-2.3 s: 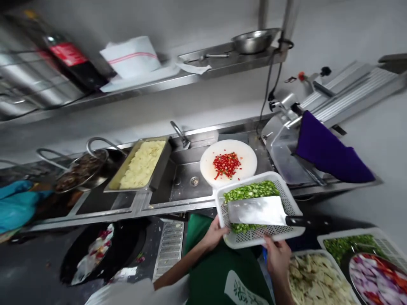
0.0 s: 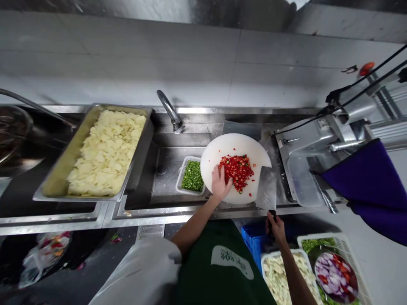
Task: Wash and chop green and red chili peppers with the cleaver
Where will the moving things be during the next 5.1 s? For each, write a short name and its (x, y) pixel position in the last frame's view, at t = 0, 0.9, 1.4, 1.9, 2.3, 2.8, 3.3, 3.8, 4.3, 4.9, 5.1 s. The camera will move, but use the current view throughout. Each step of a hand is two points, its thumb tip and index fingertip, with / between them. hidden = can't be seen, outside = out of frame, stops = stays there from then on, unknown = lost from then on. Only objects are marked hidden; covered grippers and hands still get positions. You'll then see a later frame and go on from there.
black-handled cleaver: hidden (233, 198) (235, 197) (237, 196) (265, 169) (243, 165) (248, 171) (223, 174) (203, 183) (238, 157) (227, 159)
chopped red chili peppers: (237, 171) (234, 165) (203, 174) (234, 162) (234, 162) (229, 164) (234, 165) (224, 164) (194, 172) (190, 177) (190, 177)
left hand: (231, 179)/(224, 167) (237, 187)/(236, 176) (209, 181)/(200, 170) (184, 164)/(184, 160) (228, 179)/(221, 159) (225, 155)/(221, 146) (238, 174)/(235, 159) (230, 171)/(227, 162) (202, 166)/(196, 160) (173, 180)/(177, 180) (170, 186)/(174, 185)

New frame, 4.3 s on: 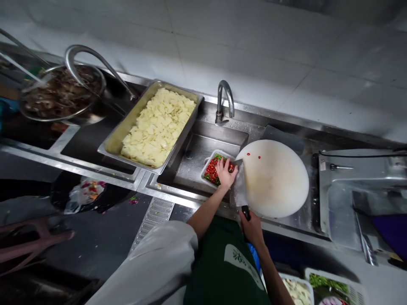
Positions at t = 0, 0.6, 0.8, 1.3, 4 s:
small white plastic basket: (216, 169) (217, 170) (217, 170) (209, 169) outside
black-handled cleaver: (240, 186) (278, 171) (267, 169) (228, 183) (307, 228)
chopped red chili peppers: (222, 169) (214, 171) (214, 171) (214, 171) outside
left hand: (235, 166)/(230, 159) (203, 171)/(206, 172) (199, 175)/(202, 175) (222, 171)/(222, 159) outside/(242, 290)
right hand: (240, 211)/(243, 220) (275, 195)/(279, 196) (263, 193)/(267, 192) (234, 207)/(234, 204) outside

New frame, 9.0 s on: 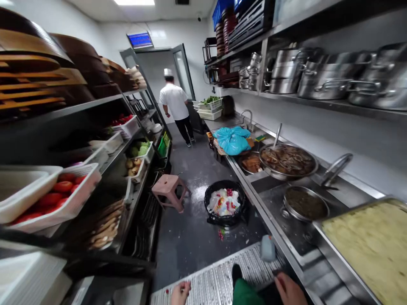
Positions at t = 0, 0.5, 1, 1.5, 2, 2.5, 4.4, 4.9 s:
green plastic bag: hidden hidden hidden hidden hidden hidden (228, 131) (243, 101)
right hand: (276, 278)/(276, 287) (221, 182)/(221, 184) (224, 141)/(228, 143) (233, 128)/(235, 130) (232, 134)/(236, 136) (228, 140)/(235, 137) (231, 131)/(230, 132) (246, 97)/(241, 98)

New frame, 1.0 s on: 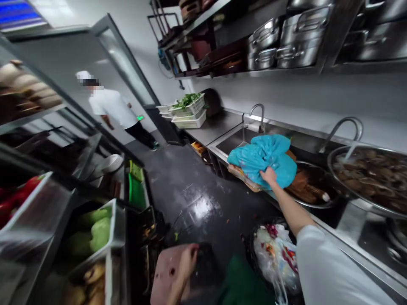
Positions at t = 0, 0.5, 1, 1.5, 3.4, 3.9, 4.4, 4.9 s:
blue plastic bag: (264, 159) (268, 155) (266, 155) (261, 158) (260, 153) (263, 159) (255, 159) (253, 154)
green plastic bag: hidden hidden hidden hidden (267, 154) (308, 93) (293, 124) (283, 146)
left hand: (197, 250)/(201, 251) (271, 151)/(273, 147) (268, 145)/(267, 149) (260, 161)/(265, 155) (253, 149)/(257, 148) (255, 148)/(259, 146) (239, 156)/(241, 153) (231, 162)/(237, 152)
right hand: (262, 170)/(266, 170) (280, 147)/(282, 149) (266, 153)/(271, 153) (271, 168)/(282, 160) (279, 155)/(277, 156) (339, 81)/(333, 86) unknown

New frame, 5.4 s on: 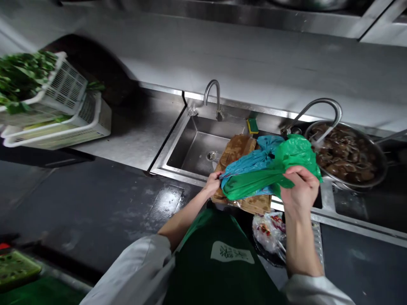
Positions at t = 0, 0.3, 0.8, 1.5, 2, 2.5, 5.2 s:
blue plastic bag: (251, 163) (252, 159) (259, 155) (269, 149) (264, 139) (247, 142) (343, 285)
green plastic bag: (277, 169) (278, 170) (277, 170) (270, 167) (293, 180) (269, 185) outside
left hand: (225, 181)/(229, 176) (220, 176)/(221, 163) unknown
right hand: (285, 173)/(287, 173) (281, 174)/(283, 176) (303, 171)/(305, 176) (316, 176)/(316, 180) outside (322, 211)/(326, 214) outside

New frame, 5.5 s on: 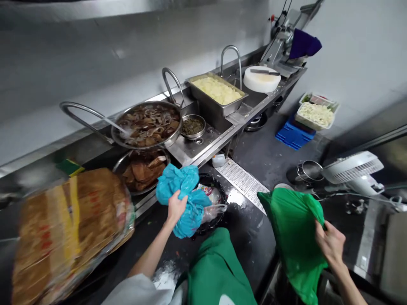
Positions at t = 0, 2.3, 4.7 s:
blue plastic bag: (183, 198) (218, 166) (192, 123)
green plastic bag: (296, 237) hidden (240, 76)
left hand: (185, 196)/(184, 197) (217, 144)/(220, 150) (198, 120)/(189, 120)
right hand: (313, 221)/(319, 232) (203, 158)/(204, 170) (190, 109)/(192, 114)

